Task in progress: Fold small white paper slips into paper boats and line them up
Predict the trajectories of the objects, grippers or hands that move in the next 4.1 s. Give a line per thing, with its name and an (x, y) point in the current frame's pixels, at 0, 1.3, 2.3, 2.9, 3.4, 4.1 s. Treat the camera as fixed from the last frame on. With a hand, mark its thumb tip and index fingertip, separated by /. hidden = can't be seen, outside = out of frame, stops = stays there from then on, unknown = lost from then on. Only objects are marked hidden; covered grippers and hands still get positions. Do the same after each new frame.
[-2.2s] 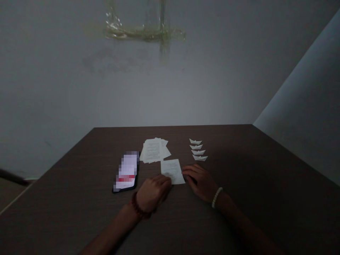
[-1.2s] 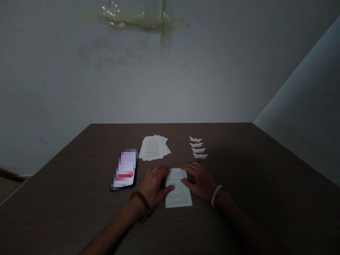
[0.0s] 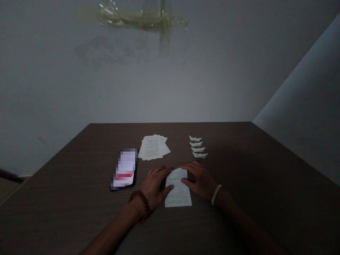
white printed paper slip: (178, 188) (177, 189) (178, 193) (174, 182) (174, 179) (177, 184)
left hand: (171, 186)/(172, 171) (177, 201)/(179, 175) (176, 201)/(179, 183) (169, 183)/(171, 176) (170, 191)/(177, 188) (172, 181)/(172, 185)
right hand: (184, 180)/(180, 168) (186, 179)/(185, 180) (185, 191)/(183, 185) (183, 181)/(184, 176) (183, 172)/(181, 169) (179, 180)/(180, 167)

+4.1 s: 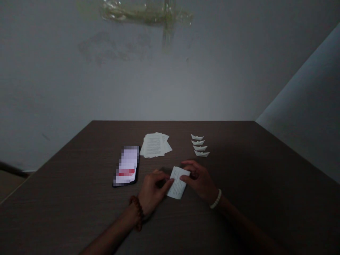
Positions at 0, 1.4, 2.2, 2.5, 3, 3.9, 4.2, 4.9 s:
white printed paper slip: (178, 182) (168, 175) (167, 179) (166, 178) (171, 176) (168, 175) (169, 175) (171, 179)
left hand: (173, 179)/(173, 183) (161, 167)/(162, 169) (168, 175)/(170, 175) (166, 173)/(168, 177) (166, 171)/(163, 168) (165, 169)/(165, 176) (166, 170)/(166, 177) (170, 175)/(168, 181)
right hand: (180, 178)/(181, 165) (172, 179)/(172, 163) (172, 184)/(168, 167) (171, 182)/(170, 167) (173, 176)/(173, 166) stops

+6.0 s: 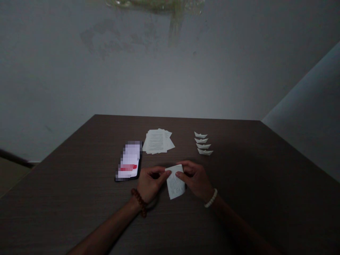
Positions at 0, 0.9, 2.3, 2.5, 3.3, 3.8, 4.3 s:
right hand: (176, 174)/(176, 167) (176, 174)/(176, 166) (178, 171)/(176, 168) (178, 171)/(178, 171) (180, 170)/(182, 175) stops

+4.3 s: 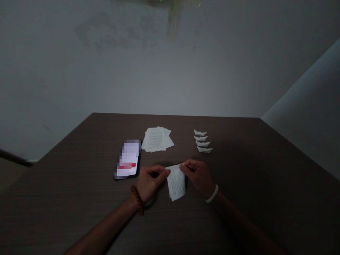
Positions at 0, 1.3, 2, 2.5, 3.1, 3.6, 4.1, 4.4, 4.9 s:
white printed paper slip: (176, 182) (177, 183) (177, 183) (176, 179) (176, 175) (175, 173) (173, 170) (174, 170) (173, 166)

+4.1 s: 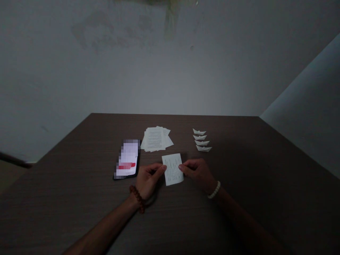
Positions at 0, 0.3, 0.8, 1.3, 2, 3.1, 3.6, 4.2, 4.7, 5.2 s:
white printed paper slip: (173, 169) (173, 169) (172, 166) (173, 165) (173, 162) (174, 164) (170, 172) (174, 178) (174, 178) (176, 180)
left hand: (167, 167)/(167, 175) (167, 167)/(168, 173) (168, 167)/(167, 178) (169, 169)/(168, 178) (172, 171)/(170, 179) (171, 171)/(169, 182) (165, 165)/(164, 172) (169, 169)/(168, 177) (170, 170)/(168, 178) (167, 168)/(168, 170)
right hand: (179, 167)/(179, 171) (179, 167)/(179, 170) (179, 166)/(179, 170) (179, 166)/(180, 170) (179, 165)/(180, 171) (178, 167)/(178, 173) (175, 175)/(178, 181) (177, 168)/(176, 171) stops

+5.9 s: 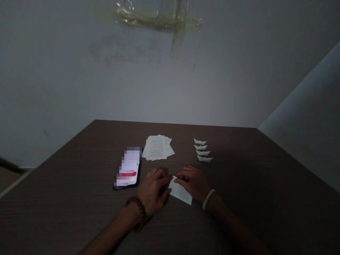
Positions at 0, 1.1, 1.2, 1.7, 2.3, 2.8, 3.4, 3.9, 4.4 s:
white printed paper slip: (181, 190) (179, 187) (180, 185) stops
left hand: (169, 189)/(173, 182) (169, 191)/(171, 178) (170, 190)/(171, 179) (171, 189)/(171, 177) (172, 189)/(170, 178) (172, 189)/(171, 179) (172, 189)/(171, 178) (172, 188)/(176, 176) (174, 190)/(179, 183)
right hand: (175, 180)/(176, 179) (177, 180)/(174, 179) (177, 179)/(174, 178) (179, 181)/(173, 181) (182, 184)/(175, 184) (195, 182)/(186, 177) (192, 181)/(189, 178) (189, 182)/(185, 181) (189, 185)/(180, 184)

